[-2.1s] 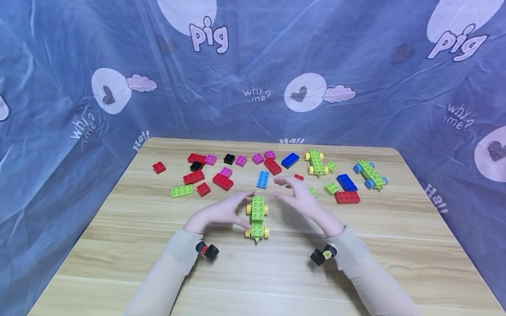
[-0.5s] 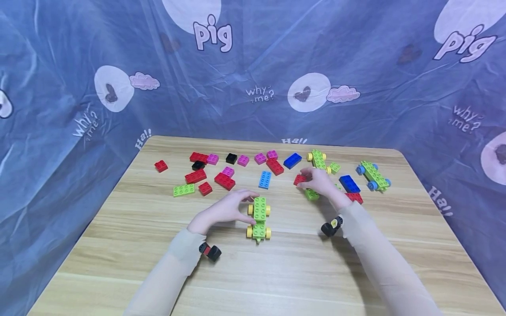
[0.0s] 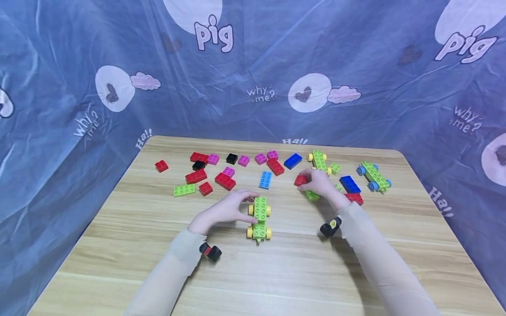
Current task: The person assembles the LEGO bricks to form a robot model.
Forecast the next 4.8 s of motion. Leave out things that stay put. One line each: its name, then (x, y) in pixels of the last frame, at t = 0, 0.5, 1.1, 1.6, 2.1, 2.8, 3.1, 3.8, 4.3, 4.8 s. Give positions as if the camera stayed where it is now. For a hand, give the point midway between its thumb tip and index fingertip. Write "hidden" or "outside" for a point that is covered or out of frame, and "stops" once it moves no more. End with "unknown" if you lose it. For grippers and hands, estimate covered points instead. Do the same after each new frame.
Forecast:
small red square brick: (300, 180) (300, 178) (293, 178) (276, 184) (266, 191) (262, 198) stops
right hand: (305, 181) (304, 180) (297, 179) (280, 185) (267, 193) (264, 201) stops

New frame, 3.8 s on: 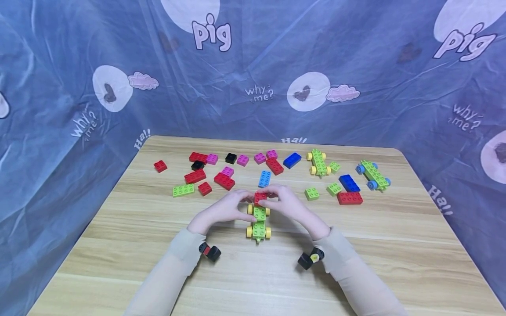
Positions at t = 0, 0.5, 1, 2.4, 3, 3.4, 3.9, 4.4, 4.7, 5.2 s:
small red square brick: (260, 198) (260, 200) (259, 200) (260, 200) (260, 200) (260, 200) (260, 200) (259, 200) (252, 200) (235, 197)
green car base with yellow wheels and green brick: (259, 221) (259, 221) (259, 221) (259, 221) (259, 221) (259, 221) (259, 221) (258, 221) (251, 221) (234, 218)
right hand: (262, 198) (261, 199) (262, 199) (262, 200) (262, 199) (266, 199) (268, 202) (267, 203) (260, 202) (243, 199)

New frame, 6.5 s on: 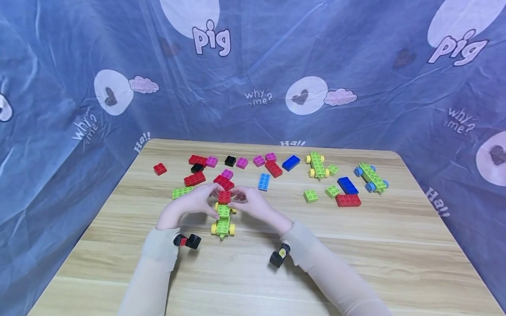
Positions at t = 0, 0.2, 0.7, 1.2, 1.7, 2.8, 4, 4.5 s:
right hand: (232, 199) (233, 199) (249, 192) (285, 177) (312, 162) (323, 162) stops

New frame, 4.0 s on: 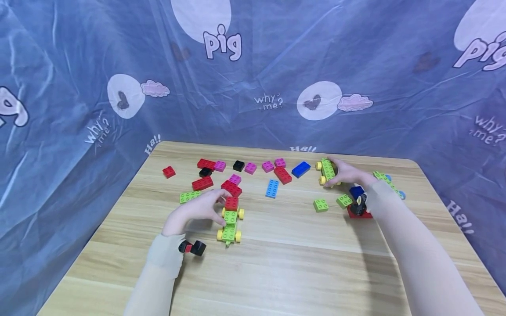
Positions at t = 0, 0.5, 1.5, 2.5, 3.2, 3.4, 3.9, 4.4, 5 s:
green car base with yellow wheels: (327, 171) (328, 171) (317, 167) (296, 204) (291, 219) (290, 220) (290, 223) stops
left hand: (233, 213) (233, 213) (251, 195) (294, 198) (293, 212) (293, 215) (292, 219) stops
right hand: (332, 170) (332, 170) (322, 168) (298, 203) (292, 219) stops

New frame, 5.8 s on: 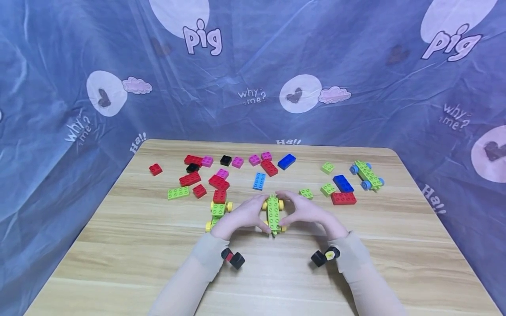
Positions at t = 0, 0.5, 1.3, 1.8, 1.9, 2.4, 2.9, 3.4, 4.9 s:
small pink square brick: (266, 155) (266, 155) (266, 155) (266, 155) (266, 155) (266, 155) (266, 155) (266, 154) (274, 162)
right hand: (283, 208) (288, 181) (282, 157) (278, 155) (277, 155) (274, 154) (273, 156) (272, 155) (282, 163)

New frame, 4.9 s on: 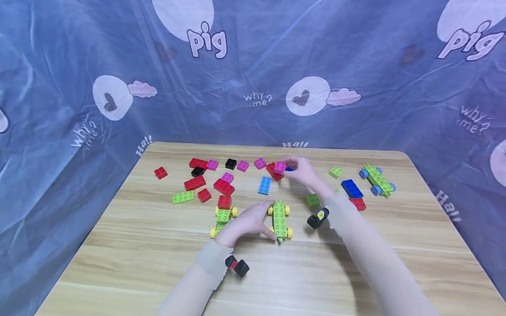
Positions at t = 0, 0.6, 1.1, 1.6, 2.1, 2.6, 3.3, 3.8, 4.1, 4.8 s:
small pink square brick: (280, 167) (286, 185) (284, 197) (282, 204) (280, 207) stops
right hand: (288, 167) (294, 186) (290, 200) (287, 206) (287, 209) (286, 210) stops

